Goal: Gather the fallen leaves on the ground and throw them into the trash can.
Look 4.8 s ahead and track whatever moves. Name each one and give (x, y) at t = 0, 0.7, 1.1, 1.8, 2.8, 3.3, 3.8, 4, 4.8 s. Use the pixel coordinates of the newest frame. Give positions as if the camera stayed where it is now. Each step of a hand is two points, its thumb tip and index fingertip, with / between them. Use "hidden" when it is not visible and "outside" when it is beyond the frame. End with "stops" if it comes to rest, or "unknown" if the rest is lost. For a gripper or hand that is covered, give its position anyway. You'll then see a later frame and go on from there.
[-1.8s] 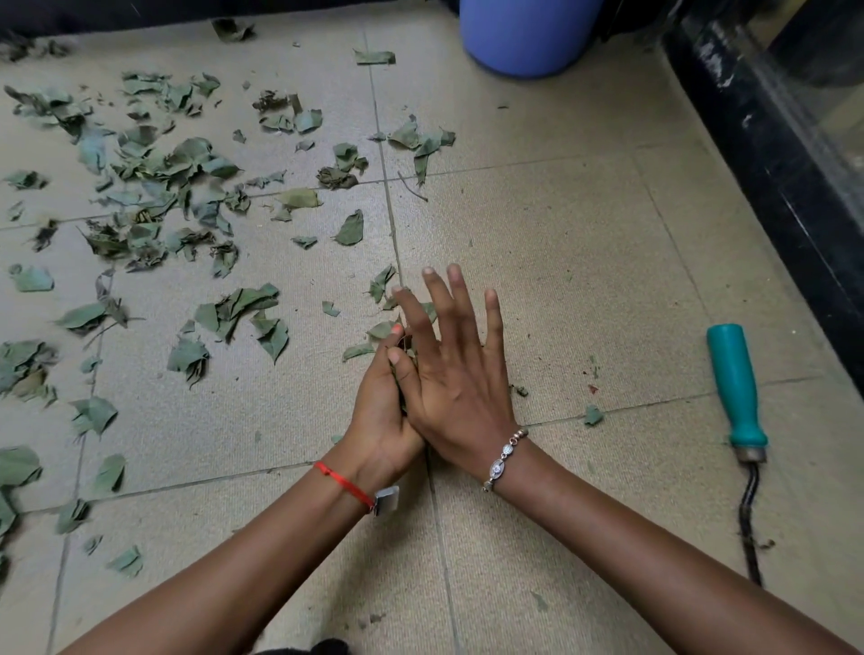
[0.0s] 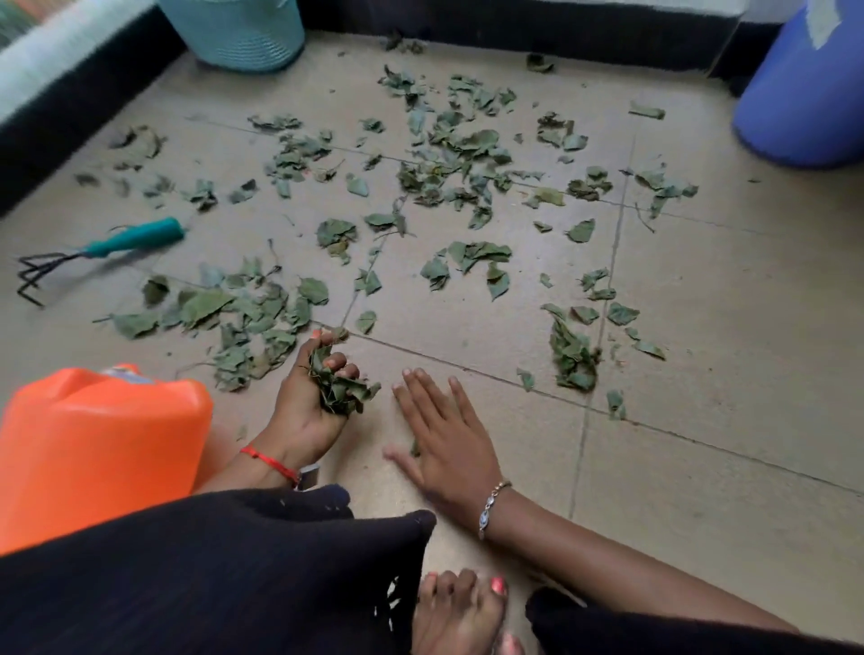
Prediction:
handful of crumpled green leaves: (340, 384) (444, 351) (478, 330) (473, 315) (520, 284) (542, 286) (511, 312) (500, 311) (459, 307)
small clump of green leaves: (575, 357) (566, 331) (578, 307) (552, 293) (600, 295) (535, 288) hidden hidden hidden
left hand: (497, 538)/(463, 537) (441, 301)/(443, 311) (474, 277)/(481, 286) (470, 263)/(478, 270) (523, 240)/(526, 247) unknown
right hand: (387, 440)/(406, 387) (551, 334)/(568, 300) (559, 313)/(623, 266) (514, 309)/(556, 249) (590, 274)/(594, 257) (534, 269)/(527, 261) (522, 308)/(531, 264) (510, 278)/(524, 225) (485, 382)/(524, 293)

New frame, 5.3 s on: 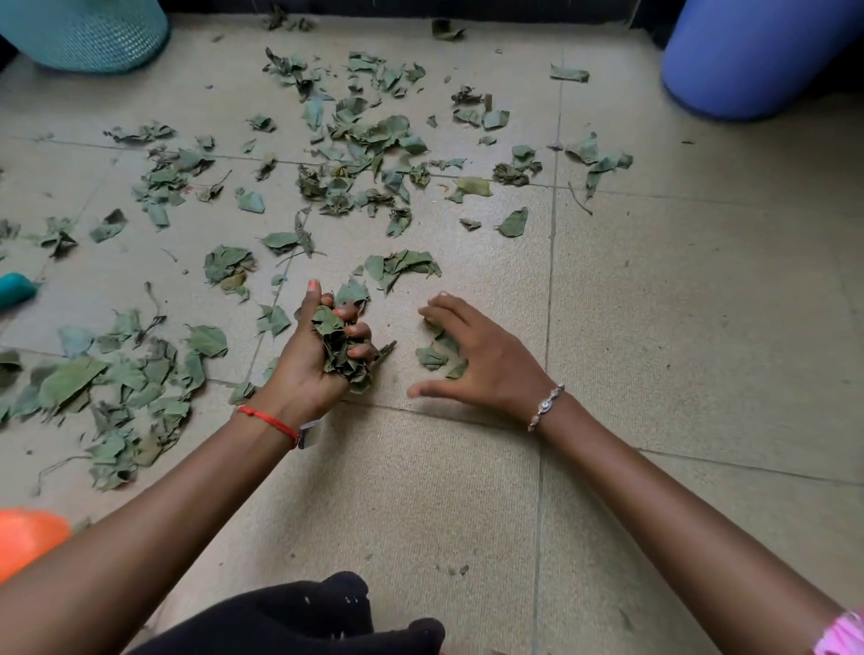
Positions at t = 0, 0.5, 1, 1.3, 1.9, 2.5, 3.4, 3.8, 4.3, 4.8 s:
handful of crumpled green leaves: (346, 351) (361, 352) (344, 364) (346, 366) (355, 367) (361, 374) (364, 374) (354, 378) (358, 379) (361, 379)
small bunch of leaf scraps: (441, 352) (479, 338) (525, 319) (547, 342) (559, 358) (571, 374) hidden hidden hidden hidden
left hand: (317, 278)/(330, 304) (333, 278)/(347, 305) (312, 283)/(326, 312) (315, 286)/(329, 318) (328, 286)/(340, 318) (335, 292)/(347, 323) (342, 293)/(354, 324) (332, 297)/(345, 329) (335, 300)/(348, 332) (339, 299)/(353, 332)
right hand: (405, 385)/(417, 304) (459, 383)/(438, 369) (513, 306)/(507, 292) (532, 289)/(535, 314) (488, 354)/(488, 358) (535, 327)/(542, 334) (500, 381)/(492, 364) (496, 366)/(496, 369) (468, 362)/(462, 355) (497, 386)/(492, 378)

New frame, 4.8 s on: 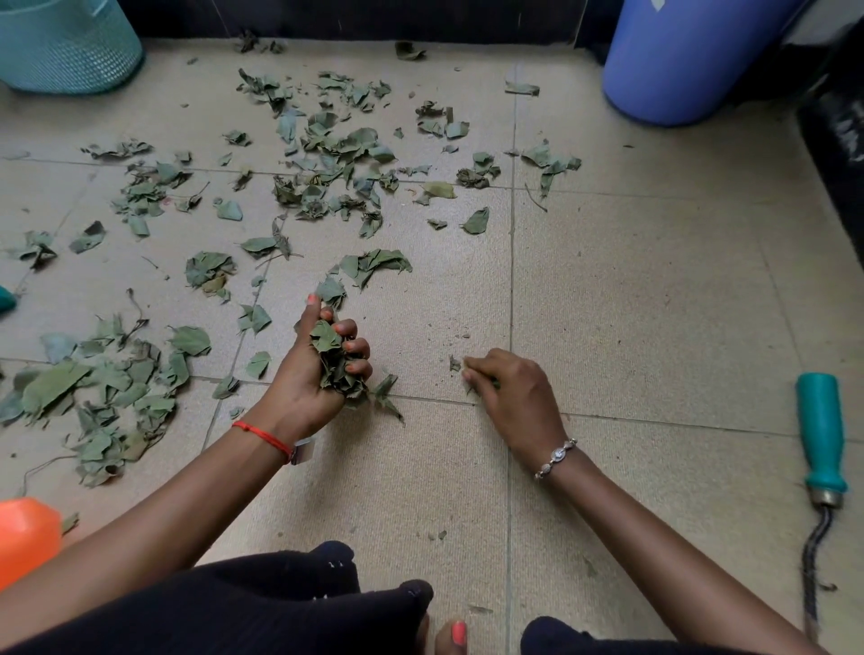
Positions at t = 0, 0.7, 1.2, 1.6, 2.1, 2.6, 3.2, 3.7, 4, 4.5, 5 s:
handful of crumpled green leaves: (339, 363) (332, 368) (318, 368) (307, 370) (335, 353) (438, 261) outside outside outside hidden hidden
small bunch of leaf scraps: hidden hidden hidden hidden (468, 300) (524, 262) outside outside outside hidden hidden
left hand: (316, 291)/(329, 319) (310, 296)/(322, 324) (299, 297)/(310, 325) (286, 298)/(296, 326) (313, 283)/(324, 308) (415, 195)/(431, 214) outside outside outside outside (389, 232)/(355, 215)
right hand: (466, 367)/(461, 360) (466, 339)/(469, 329) (377, 363)/(426, 359) (408, 366)/(405, 368) (439, 268)/(459, 287) (492, 223)/(519, 240) outside outside outside outside (464, 238)/(459, 193)

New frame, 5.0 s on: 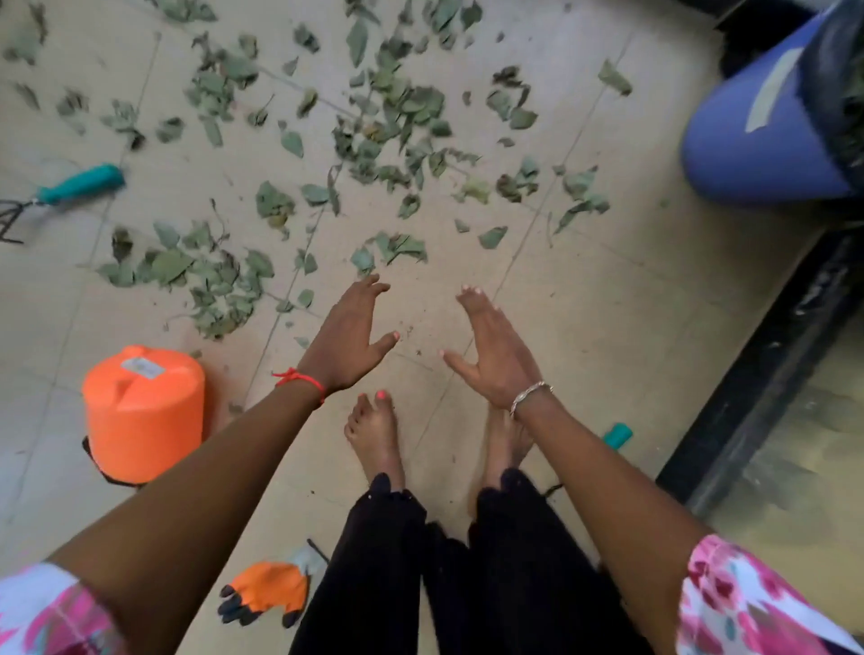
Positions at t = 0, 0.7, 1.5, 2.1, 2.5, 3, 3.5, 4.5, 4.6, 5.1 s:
large pile of green leaves: (223, 284) (223, 284) (223, 284) (223, 284) (223, 284) (223, 284) (223, 284) (267, 244) (262, 246) (236, 246)
left hand: (399, 329)/(386, 283) (390, 291)/(360, 222) (311, 392)/(278, 356) (350, 411)/(365, 407) (366, 412)/(368, 411) (266, 420)/(235, 420) (258, 392)/(230, 378) (265, 282)/(249, 253) (257, 288)/(243, 259) (237, 311)/(185, 311)
right hand: (441, 344)/(459, 290) (381, 276)/(371, 241) (284, 252)/(279, 224) (233, 368)/(222, 346) (244, 425)/(223, 389) (246, 421)/(219, 416) (245, 388)/(232, 372) (295, 317)/(297, 260) (300, 357)/(287, 291) (277, 286)/(275, 240)

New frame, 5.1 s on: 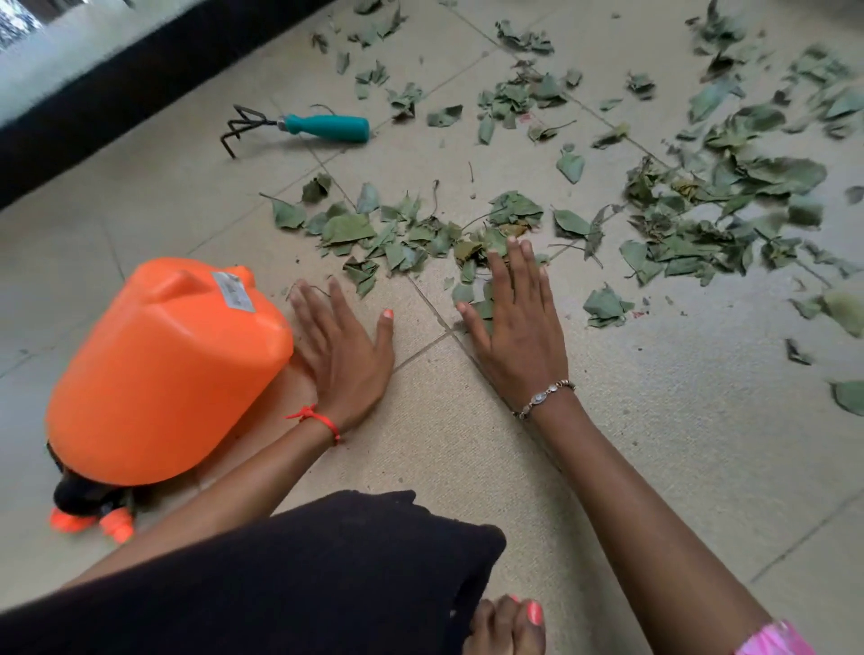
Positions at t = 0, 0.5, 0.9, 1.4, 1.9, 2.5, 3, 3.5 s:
large pile of green leaves: (432, 243) (434, 242) (447, 246) (478, 246) (530, 248) (563, 264) (560, 269) (555, 277)
left hand: (384, 308)/(327, 276) (372, 287)/(314, 256) (411, 272)/(376, 233) (453, 254)/(429, 214) (514, 208)/(501, 169) (551, 196)/(537, 165) (555, 200)/(545, 177) (559, 201)/(562, 188)
right hand: (465, 296)/(496, 244) (463, 295)/(497, 248) (467, 293)/(502, 249) (457, 279)/(519, 204) (574, 242)/(617, 208) (610, 178)/(639, 151) (604, 173)/(623, 161) (588, 210)/(581, 199)

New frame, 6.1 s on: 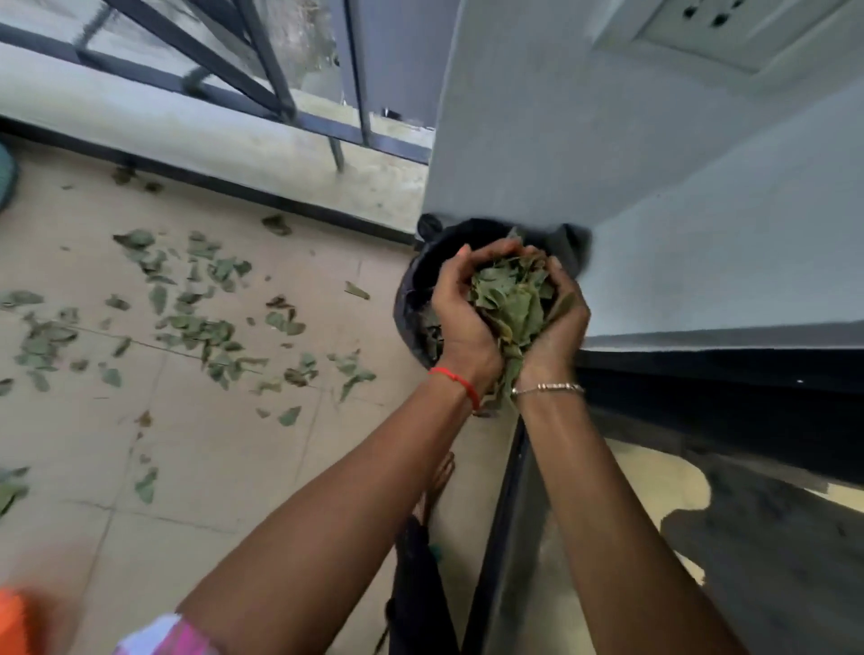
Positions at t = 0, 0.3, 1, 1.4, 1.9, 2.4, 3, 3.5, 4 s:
large pile of green leaves: (510, 300) (487, 307) (487, 307) hidden hidden hidden hidden hidden hidden
loose pile of green and brown leaves: (290, 371) (290, 371) (290, 371) (290, 371) (277, 367) (266, 366) (239, 342) (251, 338) (245, 337)
left hand: (477, 254)/(526, 254) (463, 244)/(452, 228) (269, 416)/(259, 376) (270, 421)/(253, 393) (266, 386)/(241, 366) (245, 375)/(250, 357) (226, 347)/(208, 334) (223, 338)/(196, 320) (208, 338)/(183, 320)

